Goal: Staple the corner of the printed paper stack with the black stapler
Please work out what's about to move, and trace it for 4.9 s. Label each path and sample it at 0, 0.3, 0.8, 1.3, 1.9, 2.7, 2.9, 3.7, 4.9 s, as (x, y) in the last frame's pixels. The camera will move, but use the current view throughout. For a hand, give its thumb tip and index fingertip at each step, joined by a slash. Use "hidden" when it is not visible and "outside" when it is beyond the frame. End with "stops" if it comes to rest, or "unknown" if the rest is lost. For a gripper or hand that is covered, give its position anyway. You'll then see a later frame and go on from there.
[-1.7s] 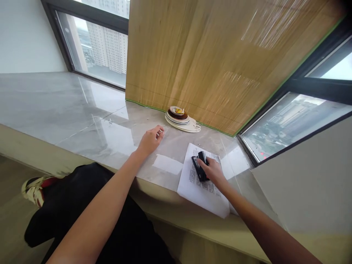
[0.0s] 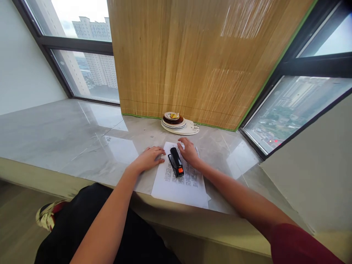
black stapler: (175, 162) (175, 159) (177, 154) (177, 155) (177, 154) (177, 154) (177, 156) (175, 154) (180, 153)
left hand: (164, 159)/(167, 156) (164, 162)/(166, 156) (163, 163)/(163, 158) (165, 159)/(165, 157) (166, 159)/(165, 157) (164, 160)/(165, 157) (165, 151)/(162, 137) (159, 149)/(165, 145) (180, 155)/(180, 148)
right hand: (179, 144)/(177, 143) (176, 169)/(179, 165) (182, 158)/(179, 151) (189, 149)/(190, 156) (189, 149)/(192, 158) (180, 154)/(179, 149) (179, 158)/(176, 153) (183, 156)/(175, 155) (185, 153)/(184, 152)

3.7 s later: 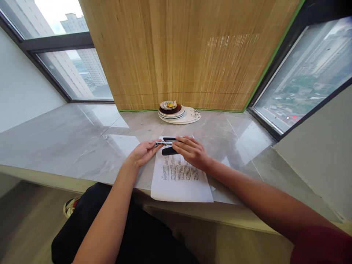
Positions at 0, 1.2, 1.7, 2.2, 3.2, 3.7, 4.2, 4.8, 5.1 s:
left hand: (156, 143)/(161, 138) (173, 148)/(175, 140) (153, 137)/(157, 133) (149, 139)/(156, 136) (160, 142)/(162, 140) (162, 147)/(165, 145) (163, 148)/(165, 149) stops
right hand: (180, 148)/(170, 148) (180, 145)/(178, 144) (201, 133)/(201, 134) (184, 133)/(181, 134) (176, 149)/(172, 142) stops

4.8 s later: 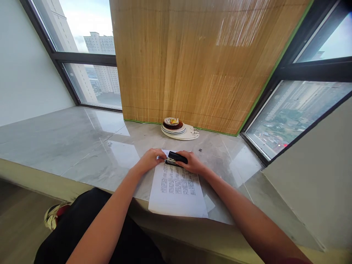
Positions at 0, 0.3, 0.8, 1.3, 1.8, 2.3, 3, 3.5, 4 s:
black stapler: (177, 158) (176, 159) (176, 159) (177, 158) (177, 158) (177, 158) (177, 159) (176, 160) (194, 152)
left hand: (164, 160)/(166, 161) (165, 161)/(167, 162) (165, 160)/(168, 160) (164, 159)/(167, 157) (165, 159)/(168, 157) (165, 159)/(168, 157) (159, 159)/(162, 158) (166, 159)/(169, 157) (172, 171)/(177, 163)
right hand: (176, 162)/(173, 156) (176, 162)/(173, 156) (176, 162)/(173, 156) (176, 162)/(173, 156) (176, 163)/(174, 156) (176, 162)/(173, 155) (177, 161)/(174, 155) (176, 163)/(173, 156) (193, 153)/(191, 147)

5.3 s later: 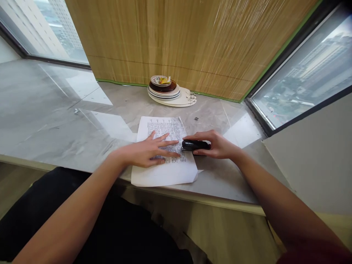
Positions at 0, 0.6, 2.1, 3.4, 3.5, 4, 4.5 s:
black stapler: (195, 146) (197, 148) (192, 148) (148, 129) (153, 132) (191, 139) (191, 139)
printed paper stack: (163, 151) (162, 151) (161, 152) (158, 153) (165, 153) (203, 161) (144, 150)
left hand: (163, 161)/(180, 159) (157, 161)/(184, 156) (159, 161)/(183, 157) (125, 110)/(131, 117) (115, 107)/(123, 115) (114, 107)/(122, 114) (98, 103)/(109, 110)
right hand: (193, 154)/(183, 140) (193, 153)/(183, 143) (188, 150)/(182, 147) (146, 135)/(154, 134) (153, 138)/(159, 136) (196, 126)/(196, 124) (138, 118)/(141, 111)

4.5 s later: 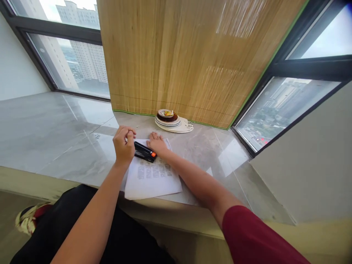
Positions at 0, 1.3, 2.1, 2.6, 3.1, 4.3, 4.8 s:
black stapler: (145, 153) (163, 153) (168, 150) (168, 150) (167, 151) (168, 149) (166, 147)
printed paper stack: (152, 169) (167, 174) stops
left hand: (130, 132)/(136, 137) (152, 165)/(154, 150) (155, 156)/(155, 153) (156, 156)/(156, 153) (155, 152)/(155, 144) (153, 140)/(154, 139) (169, 150)/(170, 150)
right hand: (148, 141)/(150, 135) (167, 155)/(165, 151) (180, 144)/(181, 150) (180, 144)/(185, 149) (167, 153)/(167, 148) (167, 149)/(169, 143) (163, 155)/(162, 159)

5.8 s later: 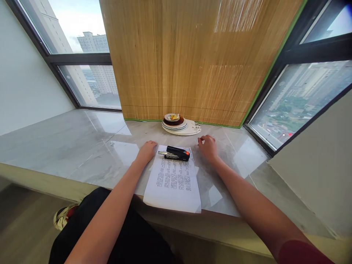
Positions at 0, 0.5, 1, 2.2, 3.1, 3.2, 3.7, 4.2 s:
small strip of staples: (153, 141) (153, 144) (153, 146) (160, 152) hidden hidden hidden hidden
left hand: (152, 148)/(158, 146) (151, 152)/(155, 151) (155, 146)/(155, 147) (161, 153)/(163, 152) (161, 155)/(164, 156) (162, 155)/(164, 156) (161, 154)/(165, 151) (162, 154)/(166, 153)
right hand: (199, 138)/(198, 141) (173, 155)/(171, 147) stops

